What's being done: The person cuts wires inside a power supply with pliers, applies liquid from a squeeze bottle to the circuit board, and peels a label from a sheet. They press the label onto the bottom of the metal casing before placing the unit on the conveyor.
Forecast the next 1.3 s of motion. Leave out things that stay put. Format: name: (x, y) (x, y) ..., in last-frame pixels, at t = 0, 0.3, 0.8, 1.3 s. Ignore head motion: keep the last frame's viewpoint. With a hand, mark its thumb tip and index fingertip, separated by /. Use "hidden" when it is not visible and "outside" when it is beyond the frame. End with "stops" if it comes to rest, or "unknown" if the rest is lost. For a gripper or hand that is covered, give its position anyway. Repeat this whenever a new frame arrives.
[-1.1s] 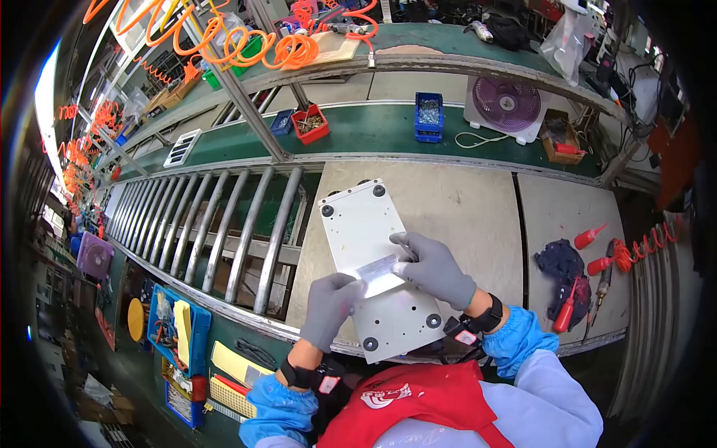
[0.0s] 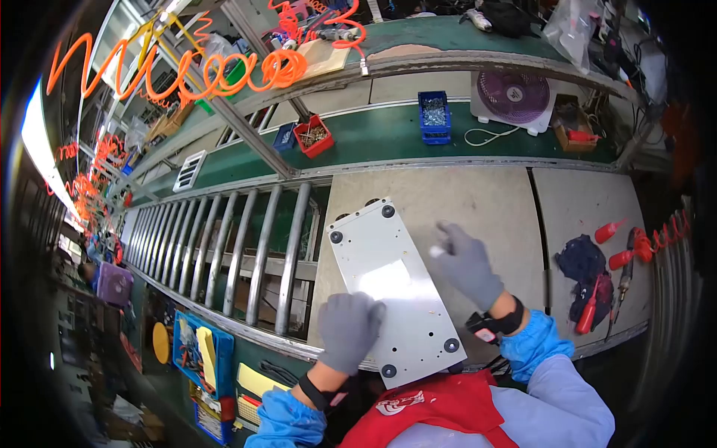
small silver rectangular label: (383, 280) (385, 281) (388, 283) (393, 262)
left hand: (384, 309)/(362, 297) (433, 309)/(410, 264) (430, 413)/(440, 389) (265, 411)/(259, 410)
right hand: (433, 256)/(436, 232) (452, 313)/(445, 303) (431, 393)/(408, 370) (418, 413)/(430, 401)

